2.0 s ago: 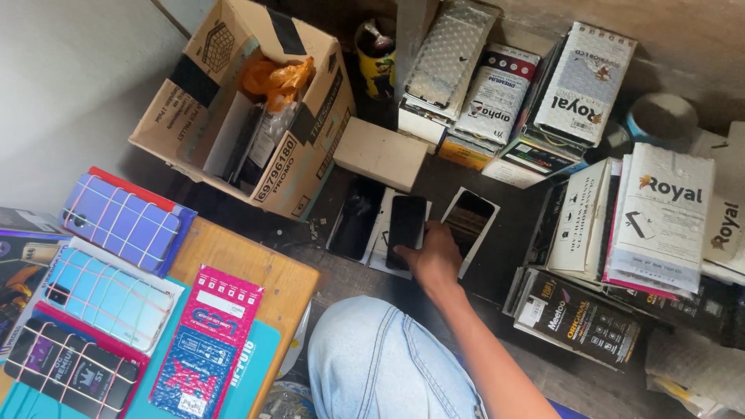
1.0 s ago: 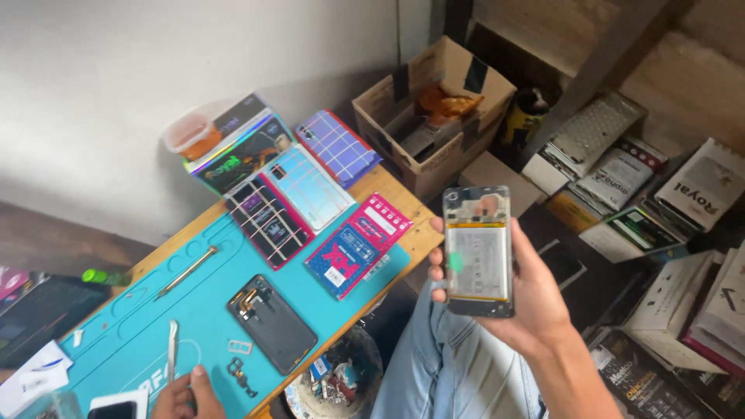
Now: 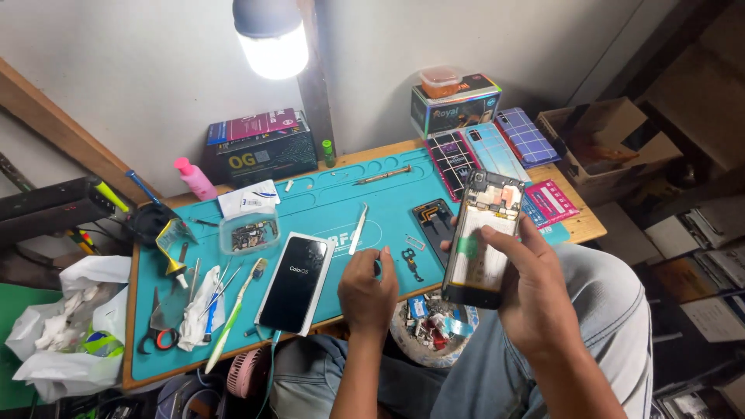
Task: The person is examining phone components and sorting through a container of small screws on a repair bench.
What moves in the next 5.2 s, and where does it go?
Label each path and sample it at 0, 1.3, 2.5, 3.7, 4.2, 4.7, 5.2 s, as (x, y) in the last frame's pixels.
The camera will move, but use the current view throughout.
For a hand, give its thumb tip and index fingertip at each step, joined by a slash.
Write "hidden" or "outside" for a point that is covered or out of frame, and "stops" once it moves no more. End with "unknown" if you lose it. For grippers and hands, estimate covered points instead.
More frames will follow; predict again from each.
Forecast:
opened phone with exposed battery: (483, 240) (500, 214) (491, 220) (522, 218) (527, 219) stops
clear plastic container of small parts: (250, 234) (250, 234) (250, 234) (250, 234) (250, 234) (266, 233) (444, 279)
left hand: (384, 252)/(383, 267) (391, 248)/(390, 250) (391, 251)/(394, 253) (391, 252)/(394, 253) (317, 238)/(316, 234) (303, 231)/(244, 210) (489, 284)/(437, 246)
right hand: (482, 227)/(481, 206) (517, 201)/(515, 186) (504, 209)/(498, 190) (530, 212)/(528, 191) unknown

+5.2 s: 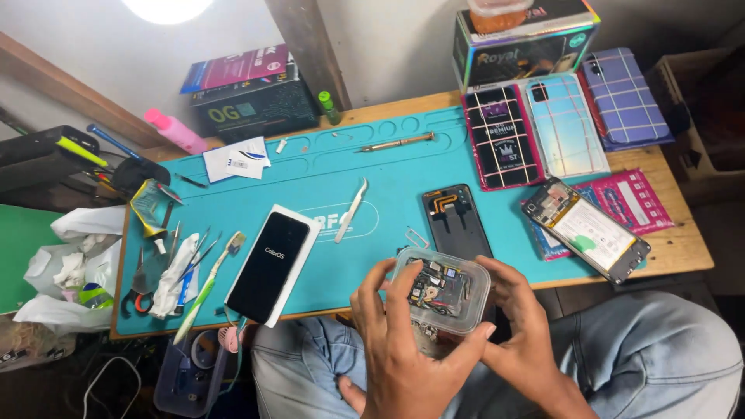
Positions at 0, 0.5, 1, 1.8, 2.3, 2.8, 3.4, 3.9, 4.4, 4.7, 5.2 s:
clear plastic container of small parts: (439, 291) (430, 293) (426, 300) (424, 303) (426, 301) (426, 303) (425, 305) stops
left hand: (483, 328)/(418, 268) (479, 344)/(431, 281) (478, 343)/(435, 288) (474, 344)/(430, 283) (463, 340)/(414, 284) (464, 340)/(417, 284) (459, 336)/(416, 292) (456, 346)/(420, 295) (457, 343)/(423, 289) (455, 347)/(420, 297) (437, 334)/(418, 298)
right hand: (451, 333)/(480, 261) (447, 324)/(463, 265) (445, 326)/(458, 266) (444, 332)/(458, 272) (443, 330)/(460, 272) (444, 331)/(461, 273) (444, 331)/(459, 276) stops

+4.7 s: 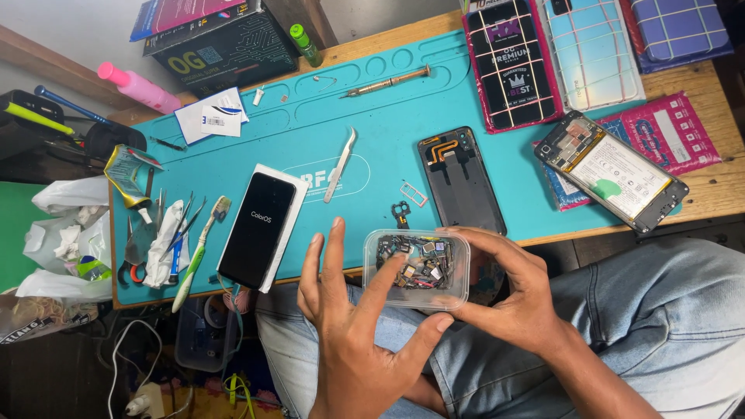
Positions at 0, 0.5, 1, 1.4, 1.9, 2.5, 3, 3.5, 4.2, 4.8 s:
clear plastic container of small parts: (416, 268) (415, 269) (415, 272) (409, 275) (407, 277) (412, 272) (411, 273) (410, 258) (418, 208) (417, 219)
left hand: (446, 313)/(407, 260) (426, 299)/(405, 261) (414, 296)/(412, 264) (398, 279)/(393, 274) (324, 278)/(340, 287) (432, 323)/(408, 293) (446, 316)/(428, 280) (437, 309)/(421, 265) (392, 229)/(422, 214) (421, 259)/(451, 232)
right hand: (434, 300)/(451, 234) (434, 303)/(452, 238) (433, 305)/(452, 239) (429, 307)/(444, 243) (427, 309)/(440, 243) (429, 305)/(449, 239) (429, 307)/(449, 242) (428, 290)/(447, 226) (431, 242)/(453, 175) (436, 250)/(448, 186)

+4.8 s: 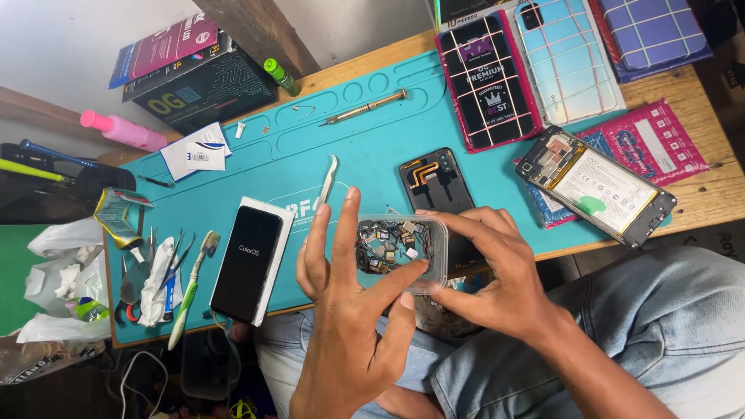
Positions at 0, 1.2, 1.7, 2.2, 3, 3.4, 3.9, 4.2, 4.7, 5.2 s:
clear plastic container of small parts: (398, 251) (390, 258) (385, 267) (383, 272) (386, 267) (387, 267) (386, 267) (386, 268) (386, 271) (386, 280)
left hand: (400, 297)/(429, 267) (378, 298)/(401, 271) (377, 275)/(380, 274) (377, 277)/(384, 280) (353, 297)/(366, 281) (356, 298)/(369, 286) (358, 299)/(368, 284) (363, 302)/(367, 288) (362, 298)/(364, 288) (351, 289)/(352, 283)
right hand: (419, 281)/(426, 216) (408, 289)/(423, 223) (404, 296)/(419, 232) (402, 301)/(411, 238) (411, 294)/(420, 233) (412, 293)/(422, 233) (412, 296)/(422, 233) (410, 297)/(422, 235) (410, 299)/(422, 235) (408, 307)/(420, 241)

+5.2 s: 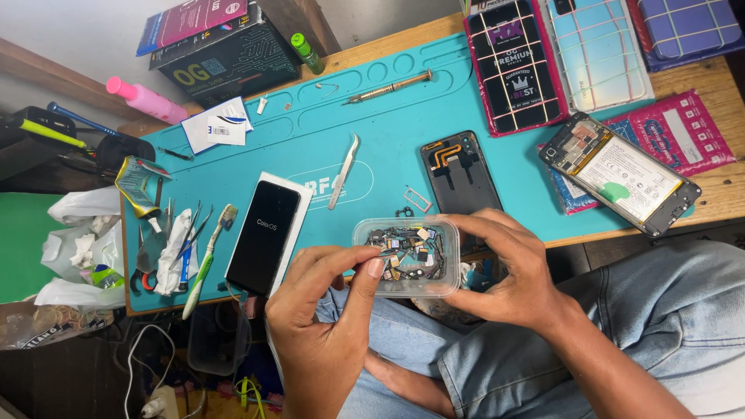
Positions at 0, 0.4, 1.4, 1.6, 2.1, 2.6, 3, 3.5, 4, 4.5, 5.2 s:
left hand: (376, 259)/(378, 253) (358, 261)/(366, 245) (379, 256)/(377, 258) (366, 266)/(365, 247) (369, 269)/(376, 258) (374, 271)/(379, 264) (372, 273)/(372, 250) (363, 278)/(376, 263) (396, 276)/(393, 244) (398, 275)/(392, 231) (405, 279)/(390, 252)
right hand: (427, 284)/(443, 219) (428, 287)/(446, 218) (417, 287)/(435, 223) (418, 286)/(436, 222) (419, 289)/(435, 223) (420, 286)/(436, 224) (420, 288)/(438, 223) (421, 288)/(447, 224) (415, 287)/(448, 229) stops

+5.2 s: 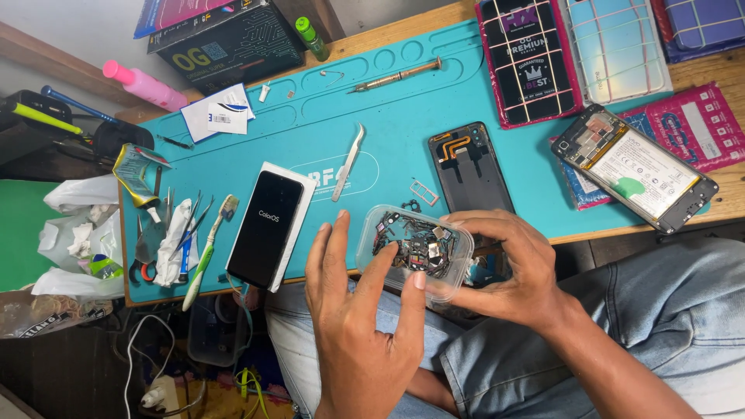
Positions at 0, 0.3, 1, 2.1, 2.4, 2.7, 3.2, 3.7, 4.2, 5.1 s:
left hand: (412, 274)/(397, 246) (401, 272)/(383, 246) (389, 245)/(389, 242) (371, 255)/(369, 262) (380, 269)/(350, 266) (382, 270)/(365, 267) (386, 272)/(367, 268) (384, 271)/(365, 270) (394, 239)/(395, 237) (392, 272)/(379, 267)

